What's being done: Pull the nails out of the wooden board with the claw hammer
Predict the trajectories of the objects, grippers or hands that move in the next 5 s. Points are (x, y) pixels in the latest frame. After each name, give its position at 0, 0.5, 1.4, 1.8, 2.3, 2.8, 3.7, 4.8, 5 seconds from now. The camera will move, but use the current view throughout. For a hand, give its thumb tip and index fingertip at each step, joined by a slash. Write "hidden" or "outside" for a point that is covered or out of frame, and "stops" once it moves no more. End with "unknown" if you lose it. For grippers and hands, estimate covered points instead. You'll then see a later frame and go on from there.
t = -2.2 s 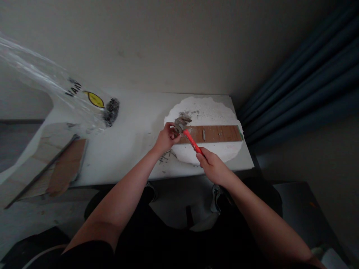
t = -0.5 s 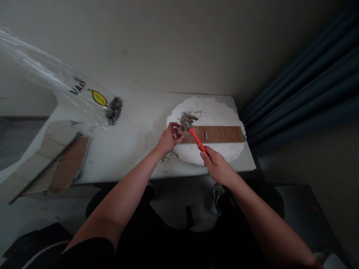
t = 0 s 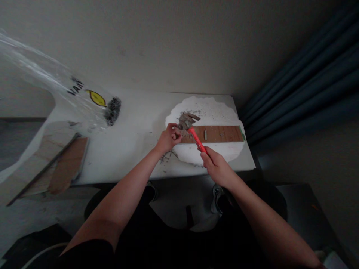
red-handled claw hammer: (194, 133) (194, 133) (190, 140) (200, 135) (197, 138) stops
left hand: (181, 138)/(177, 128) (180, 139)/(177, 124) (161, 145)/(161, 145) (165, 151)/(165, 150) (168, 150)/(167, 148) (168, 147)/(166, 145) (168, 145)/(165, 145) (181, 135)/(181, 134) (181, 135)/(182, 134)

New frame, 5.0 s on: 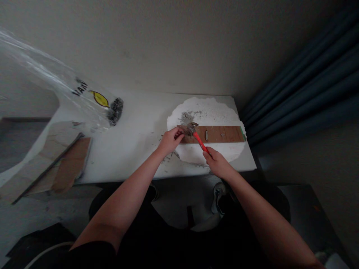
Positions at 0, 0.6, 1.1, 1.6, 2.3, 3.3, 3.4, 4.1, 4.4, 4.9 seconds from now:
red-handled claw hammer: (197, 138) (198, 138) (199, 135) (196, 131) (194, 133) (193, 134) (195, 131) (194, 134) stops
left hand: (183, 136)/(184, 134) (183, 135)/(185, 134) (183, 136)/(183, 128) (184, 137)/(182, 126) stops

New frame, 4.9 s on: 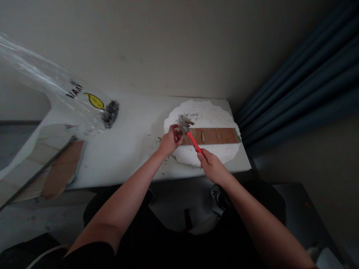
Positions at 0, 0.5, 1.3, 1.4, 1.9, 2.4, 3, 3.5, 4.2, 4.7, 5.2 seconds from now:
red-handled claw hammer: (191, 137) (191, 137) (196, 133) (195, 134) (195, 132) (189, 142) (191, 141) (201, 137) stops
small metal nail: hidden hidden hidden hidden hidden hidden hidden hidden (167, 132) (181, 135) (184, 135)
left hand: (181, 140)/(180, 127) (181, 140)/(180, 128) (182, 140)/(181, 139) (182, 139)/(181, 139) (174, 138)/(175, 132) (169, 138)/(172, 131) (163, 137)/(164, 131) (161, 151)/(161, 151) (167, 134)/(167, 132) (180, 136)/(183, 132) (183, 137)/(188, 132)
right hand: (198, 154)/(196, 158) (199, 154)/(196, 157) (201, 152)/(198, 155) (201, 153)/(199, 155) (200, 152)/(197, 156) (196, 158)/(194, 161) (197, 157)/(195, 159) (206, 151)/(203, 153) stops

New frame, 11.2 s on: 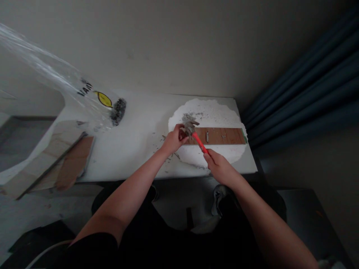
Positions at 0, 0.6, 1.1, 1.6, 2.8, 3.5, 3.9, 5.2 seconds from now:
left hand: (187, 139)/(185, 128) (187, 139)/(185, 127) (187, 139)/(185, 126) (187, 139)/(185, 126) (188, 139)/(186, 130) (179, 138)/(183, 131) (177, 138)/(181, 134) (167, 154)/(166, 153)

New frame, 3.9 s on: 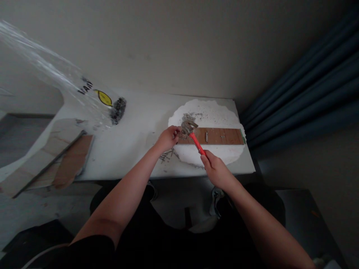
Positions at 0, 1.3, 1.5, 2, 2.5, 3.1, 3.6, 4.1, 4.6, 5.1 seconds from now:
red-handled claw hammer: (194, 137) (202, 139) (203, 139) (203, 139) (202, 139) (201, 139) (201, 139) (201, 138) (202, 134) (197, 136)
small metal nail: hidden hidden hidden (169, 142) (187, 135) (187, 133) (188, 134) stops
left hand: (176, 138)/(181, 134) (166, 154)/(166, 153) (168, 155)/(168, 153) (167, 146)/(167, 145) (188, 137)/(188, 136) (187, 136)/(188, 130) (187, 136)/(188, 132) (187, 137)/(189, 131) (188, 138)/(186, 129) (188, 139)/(186, 129)
right hand: (201, 157)/(199, 159) (207, 153)/(204, 155) (207, 153)/(204, 155) (207, 153)/(204, 154) (207, 153)/(204, 155) (206, 154)/(203, 154) (206, 154)/(203, 154) (206, 153)/(203, 155) (208, 151)/(203, 155) (205, 154)/(202, 157)

